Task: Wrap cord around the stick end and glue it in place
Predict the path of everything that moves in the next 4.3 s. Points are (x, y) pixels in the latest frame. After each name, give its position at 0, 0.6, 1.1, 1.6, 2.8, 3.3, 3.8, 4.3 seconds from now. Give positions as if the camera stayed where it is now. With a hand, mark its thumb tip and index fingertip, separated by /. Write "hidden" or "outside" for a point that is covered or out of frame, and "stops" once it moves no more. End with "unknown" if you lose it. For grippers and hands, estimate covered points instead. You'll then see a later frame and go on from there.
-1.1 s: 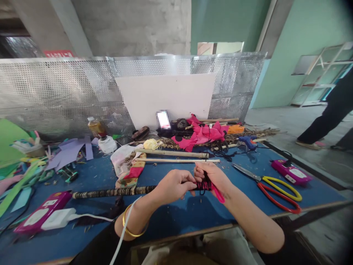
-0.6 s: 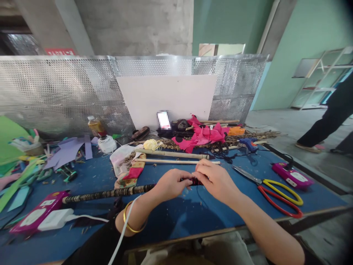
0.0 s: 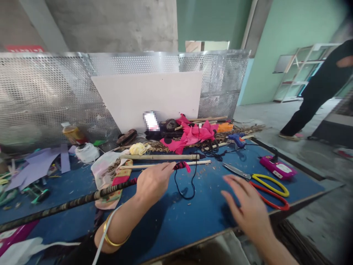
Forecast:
cord-wrapped stick with pink loop: (105, 191) (102, 195) (96, 194) (97, 190) (108, 194) (105, 193) (112, 187) (118, 192)
scissors with red and yellow handles: (258, 184) (254, 183) (209, 187) (195, 182) (232, 179) stops
length of black cord: (189, 197) (187, 199) (185, 199) (183, 197) (189, 184) (201, 154) hidden hidden
left hand: (170, 170)/(175, 165) (165, 171)/(170, 164) (162, 169)/(168, 162) (163, 170)/(169, 164) (159, 169)/(164, 164) (159, 168)/(164, 164) (169, 167)/(176, 164) (176, 177)/(183, 175)
right hand: (228, 193)/(227, 178) (261, 190)/(249, 175) (209, 197)/(200, 181) (194, 193)/(190, 179) (191, 195)/(187, 195) (204, 146)/(202, 148) (191, 152)/(184, 147) (185, 166)/(184, 170)

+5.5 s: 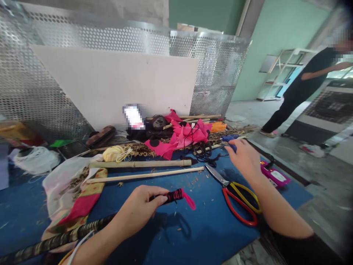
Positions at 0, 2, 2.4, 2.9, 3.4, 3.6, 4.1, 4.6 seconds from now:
cord-wrapped stick with pink loop: (85, 230) (63, 236) (71, 233) (71, 233) (71, 234) (70, 234) (63, 242) (38, 257)
blue hot glue gun: (231, 141) (238, 195) (203, 220) (199, 217) (199, 218) (200, 219) (201, 222) (210, 230)
left hand: (167, 198)/(171, 205) (161, 195)/(170, 193) (160, 195)/(171, 190) (161, 195)/(172, 192) (161, 196)/(172, 191) (161, 195)/(172, 192) (164, 191)/(173, 188) (165, 188)/(173, 181)
right hand: (227, 147)/(229, 144) (229, 208)/(221, 183) (202, 227)/(201, 194) (198, 225)/(198, 193) (199, 227)/(200, 193) (199, 228)/(200, 193) (199, 229)/(203, 194) (204, 232)/(209, 197)

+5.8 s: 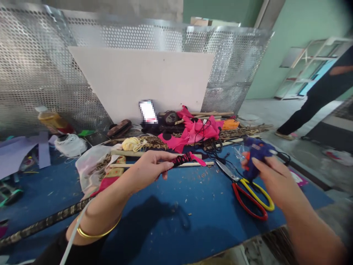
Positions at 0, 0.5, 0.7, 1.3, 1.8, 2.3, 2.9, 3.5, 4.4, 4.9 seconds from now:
cord-wrapped stick with pink loop: (85, 204) (97, 201) (101, 202) (103, 204) (103, 204) (101, 204) (104, 203) (105, 200) (98, 195) (98, 202)
blue hot glue gun: hidden (238, 157) (244, 162) stops
left hand: (175, 165)/(182, 157) (177, 167)/(188, 165) (180, 170)/(190, 168) (181, 172)/(186, 168) (182, 173)/(184, 172) (181, 172)/(184, 172) (181, 173)/(184, 170) (182, 177)/(183, 170) (176, 171)/(182, 163) (176, 167)/(180, 163)

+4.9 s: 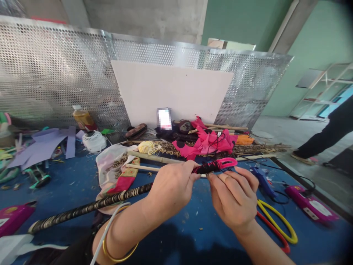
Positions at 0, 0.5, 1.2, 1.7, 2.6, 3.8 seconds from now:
cord-wrapped stick with pink loop: (125, 195) (123, 196) (123, 195) (127, 192) (131, 190) (130, 190)
scissors with red and yellow handles: (267, 215) (267, 215) (267, 215) (267, 215) (267, 215) (257, 204)
left hand: (195, 174)/(199, 171) (195, 171)/(197, 176) (200, 172)/(194, 177) (200, 173)/(194, 176) (199, 171)/(193, 178) (199, 176)/(192, 183)
right hand: (213, 179)/(208, 177) (213, 177)/(208, 176) (209, 182)/(204, 181) (212, 183)/(213, 183) (226, 184)/(223, 183) (252, 205)/(254, 202)

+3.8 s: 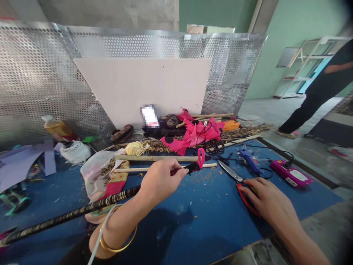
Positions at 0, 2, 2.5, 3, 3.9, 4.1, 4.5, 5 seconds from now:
blue hot glue gun: (249, 161) hidden (233, 208) (230, 205) (227, 207) stops
left hand: (186, 170)/(180, 178) (187, 174)/(186, 168) (188, 175)/(186, 173) (189, 177)/(186, 174) (189, 176)/(186, 174) (189, 176)/(186, 174) (188, 175)/(186, 173) (186, 172)/(184, 172)

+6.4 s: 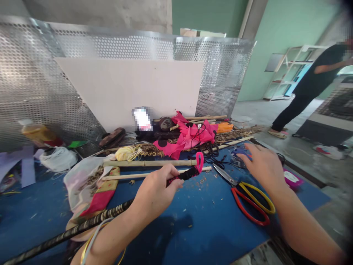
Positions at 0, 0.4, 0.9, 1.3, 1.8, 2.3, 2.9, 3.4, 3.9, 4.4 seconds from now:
cord-wrapped stick with pink loop: (102, 216) (101, 221) (100, 223) (99, 222) (97, 224) (83, 239) (92, 232) (98, 221) (103, 212) (106, 213)
left hand: (180, 180)/(178, 179) (184, 184)/(181, 183) (185, 186)/(182, 185) (184, 186)/(181, 185) (185, 186)/(182, 188) (186, 197)/(184, 192) (183, 188)/(183, 192) (189, 183)/(176, 192) (189, 188)/(180, 189) (188, 189)/(185, 189)
right hand: (239, 154)/(244, 149) (199, 190)/(198, 189) (196, 184)/(193, 185) (199, 182)/(200, 189) (197, 186)/(197, 190) (198, 186)/(199, 191) (199, 188)/(193, 189) (200, 202)/(192, 204) (198, 191)/(194, 182) (196, 186)/(195, 182)

